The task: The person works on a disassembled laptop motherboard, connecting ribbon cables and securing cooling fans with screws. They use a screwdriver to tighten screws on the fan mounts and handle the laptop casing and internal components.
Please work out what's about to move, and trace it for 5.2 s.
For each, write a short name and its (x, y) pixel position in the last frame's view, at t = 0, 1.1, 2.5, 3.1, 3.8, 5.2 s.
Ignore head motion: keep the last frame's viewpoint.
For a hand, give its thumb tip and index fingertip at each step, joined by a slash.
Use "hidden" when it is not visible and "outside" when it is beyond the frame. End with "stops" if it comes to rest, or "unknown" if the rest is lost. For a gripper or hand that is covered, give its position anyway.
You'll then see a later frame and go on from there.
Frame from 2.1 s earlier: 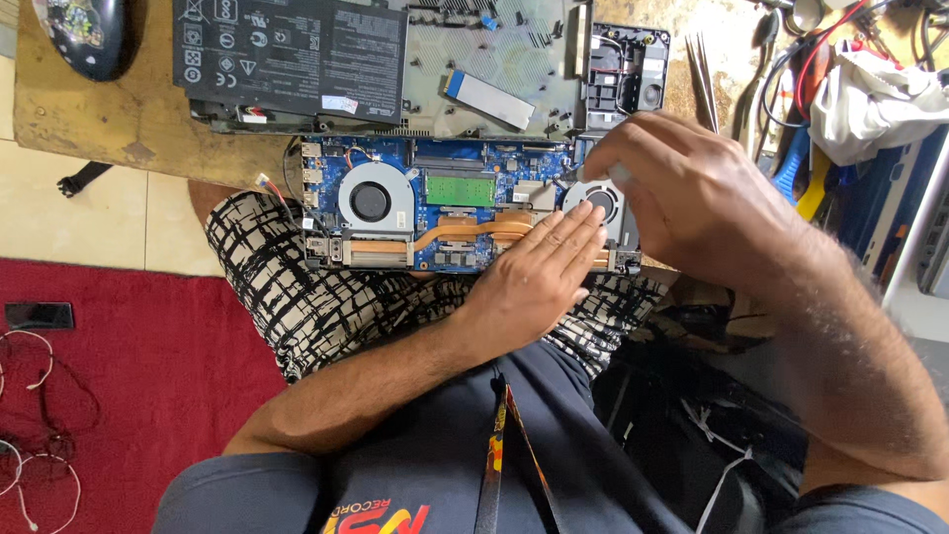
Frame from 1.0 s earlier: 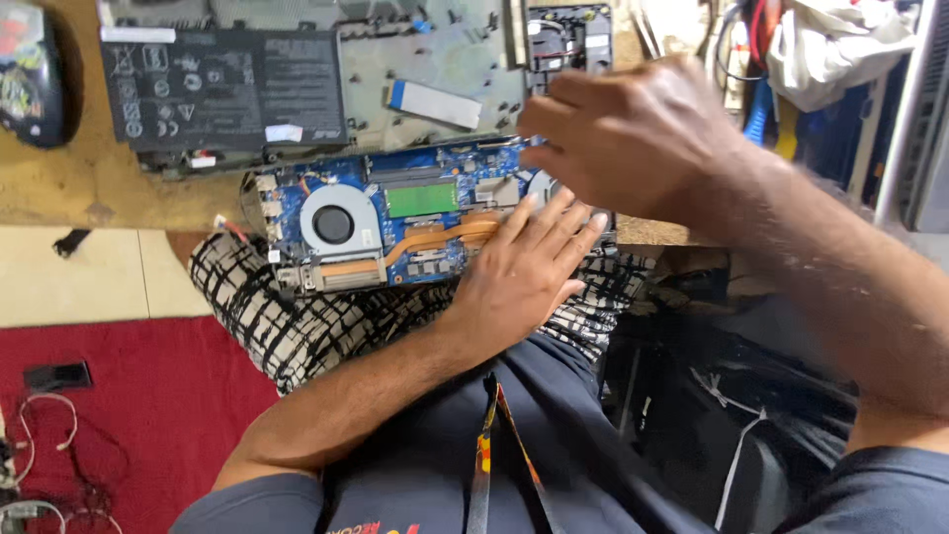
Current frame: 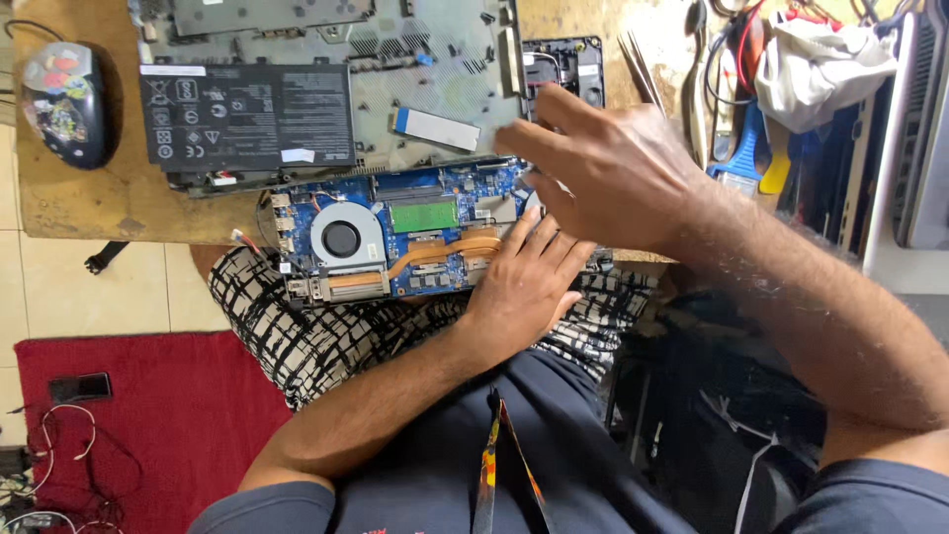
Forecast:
grey and black precision screwdriver: hidden (620, 141) (608, 140) (613, 140) (649, 150) (693, 182)
left hand: (580, 300)/(597, 230) (447, 124)/(459, 128) outside outside (456, 171)/(457, 169) (558, 210)/(553, 192)
right hand: (519, 172)/(507, 147) (561, 165)/(575, 138) (570, 161)/(591, 122) (579, 160)/(597, 122) (606, 168)/(716, 93) (646, 187)/(751, 159)

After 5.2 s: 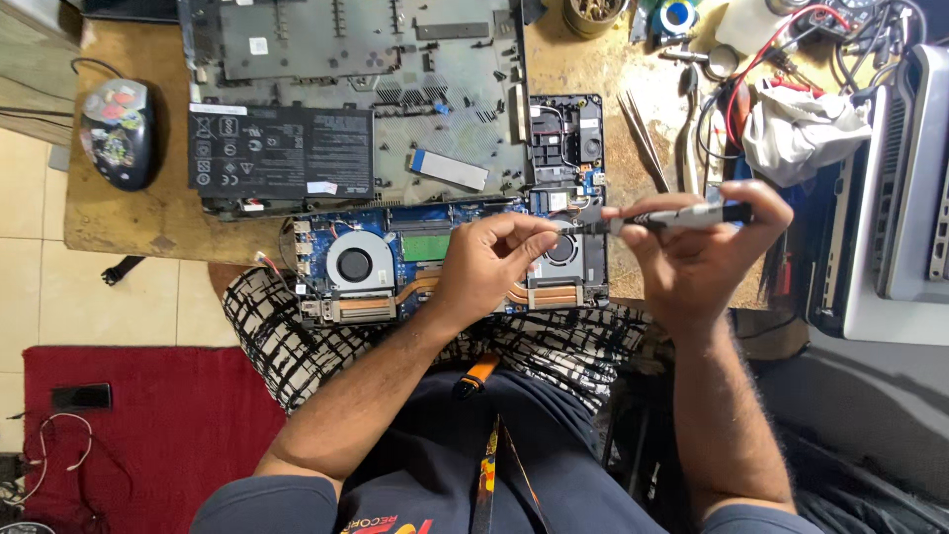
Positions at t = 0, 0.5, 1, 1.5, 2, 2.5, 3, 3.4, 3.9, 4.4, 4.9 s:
grey and black precision screwdriver: (667, 220) (649, 199) (639, 200) (683, 193) (695, 191) (688, 198) (649, 200) (641, 199) (627, 196) (619, 208) (605, 212)
left hand: (551, 239)/(548, 222) (557, 261)/(553, 239) (564, 204)/(568, 205) (546, 198)/(550, 215) (589, 239)/(596, 212) (578, 228)/(582, 220) (562, 230)/(568, 201) (559, 233)/(562, 221) (586, 218)/(592, 197) (613, 231)/(610, 186) (581, 232)/(578, 215)
right hand: (627, 221)/(716, 201) (600, 205)/(661, 168) (606, 206)/(647, 171) (648, 203)/(715, 171) (668, 198)/(749, 162) (659, 207)/(741, 173) (615, 212)/(668, 187) (605, 212)/(649, 185) (590, 217)/(634, 177) (594, 208)/(610, 186) (593, 204)/(599, 177)

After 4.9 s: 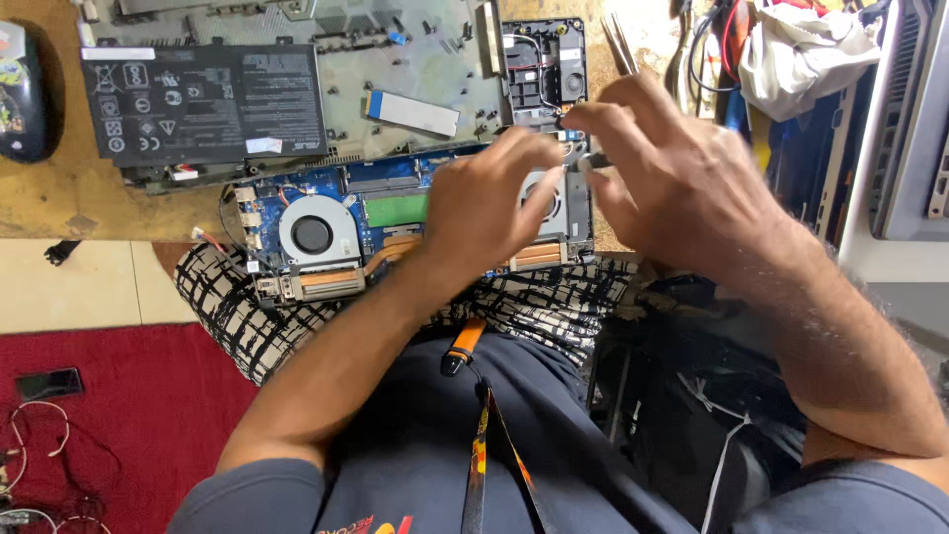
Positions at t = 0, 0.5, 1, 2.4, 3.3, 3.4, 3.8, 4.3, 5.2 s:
grey and black precision screwdriver: (596, 160) hidden hidden (626, 139) (707, 170) (721, 189) (730, 225) (720, 229) (694, 247)
left hand: (568, 184)/(565, 165) (521, 258)/(568, 230) (548, 275)/(567, 227) outside (557, 169)/(545, 175) (579, 194)/(571, 193) (589, 208)/(586, 205) (579, 215)/(574, 213) (567, 224)/(584, 184)
right hand: (582, 151)/(589, 118) (582, 166)/(581, 129) (567, 158)/(580, 119) (584, 163)/(589, 138) (672, 167)/(810, 128) (694, 183)/(816, 165) (711, 220)/(816, 218) (691, 224)/(785, 228) (649, 249)/(734, 251)

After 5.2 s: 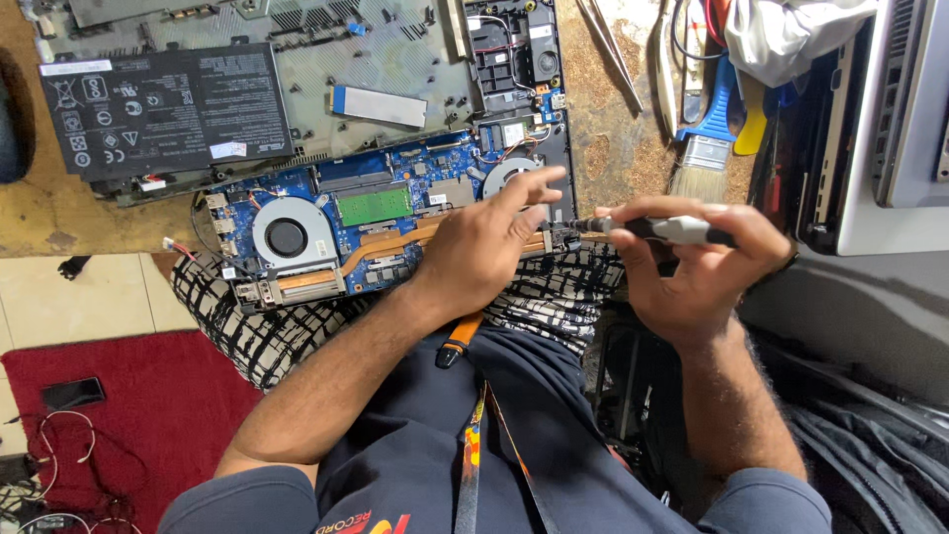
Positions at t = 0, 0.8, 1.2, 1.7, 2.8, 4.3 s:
grey and black precision screwdriver: (664, 230) (583, 232) (586, 230) (572, 229) (574, 234) (514, 266)
left hand: (541, 213)/(557, 170) (521, 215)/(556, 189) (520, 227)/(560, 195) (518, 233)/(565, 199) (510, 208)/(538, 166) (508, 227)/(531, 189)
right hand: (619, 235)/(704, 233) (572, 238)/(604, 222) (570, 238)/(588, 208) (564, 239)/(582, 215) (569, 228)/(580, 215) (540, 252)/(534, 223)

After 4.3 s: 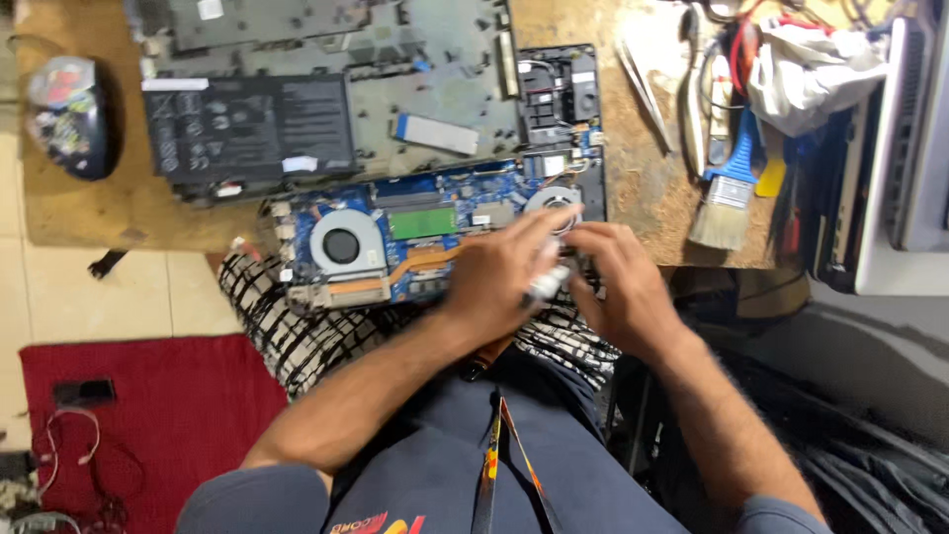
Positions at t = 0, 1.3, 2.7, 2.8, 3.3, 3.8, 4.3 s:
grey and black precision screwdriver: (549, 283) (616, 189) (294, 255) (297, 258) (289, 271) (290, 267) (255, 283)
left hand: (548, 247)/(571, 213) outside (237, 279)/(246, 270) (235, 281)/(246, 272) (242, 300)/(266, 286) (315, 313)/(303, 292) (313, 312)/(307, 290)
right hand: (573, 272)/(571, 245) (601, 205)/(595, 189) (300, 256)/(317, 235) (304, 255)/(321, 235) (281, 275)/(293, 258) (287, 287)/(268, 252) (266, 291)/(241, 276)

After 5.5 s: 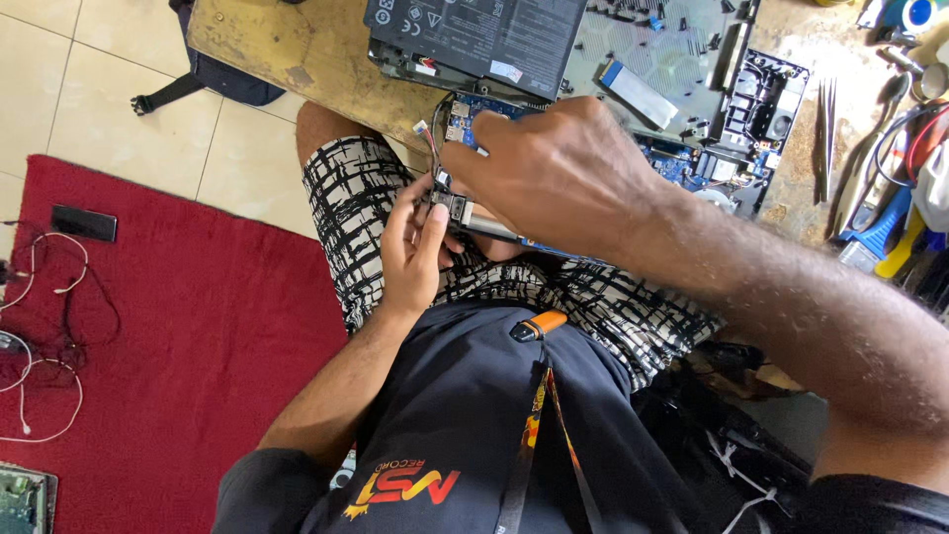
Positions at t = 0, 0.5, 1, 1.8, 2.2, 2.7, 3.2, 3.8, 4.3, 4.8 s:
grey and black precision screwdriver: hidden hidden hidden (673, 77) (686, 75) (848, 76) (905, 137) (780, 212) (739, 224) (809, 206)
black laptop battery: (474, 33) (474, 33) (474, 33) (474, 33) (489, 14) outside outside outside stops
flat ribbon cable with blue tip: (639, 95) (639, 95) (639, 95) (639, 95) (646, 90) (775, 78) (845, 140) (726, 210) (713, 232) (737, 204)
left hand: (438, 211)/(435, 181) (440, 207)/(439, 177) (440, 205)/(437, 178) (465, 55)/outside (460, 79)/outside outside outside (689, 187)/(694, 157) (709, 205)/(716, 187) (739, 181)/(747, 166)
right hand: (461, 210)/(444, 140) (484, 201)/(437, 129) (483, 183)/(451, 142) (648, 107)/(668, 83) (666, 107)/(684, 90) (770, 108)/(784, 95) (835, 164)/(853, 165) (737, 226)/(761, 206) (712, 256)/(725, 224) (745, 225)/(759, 211)

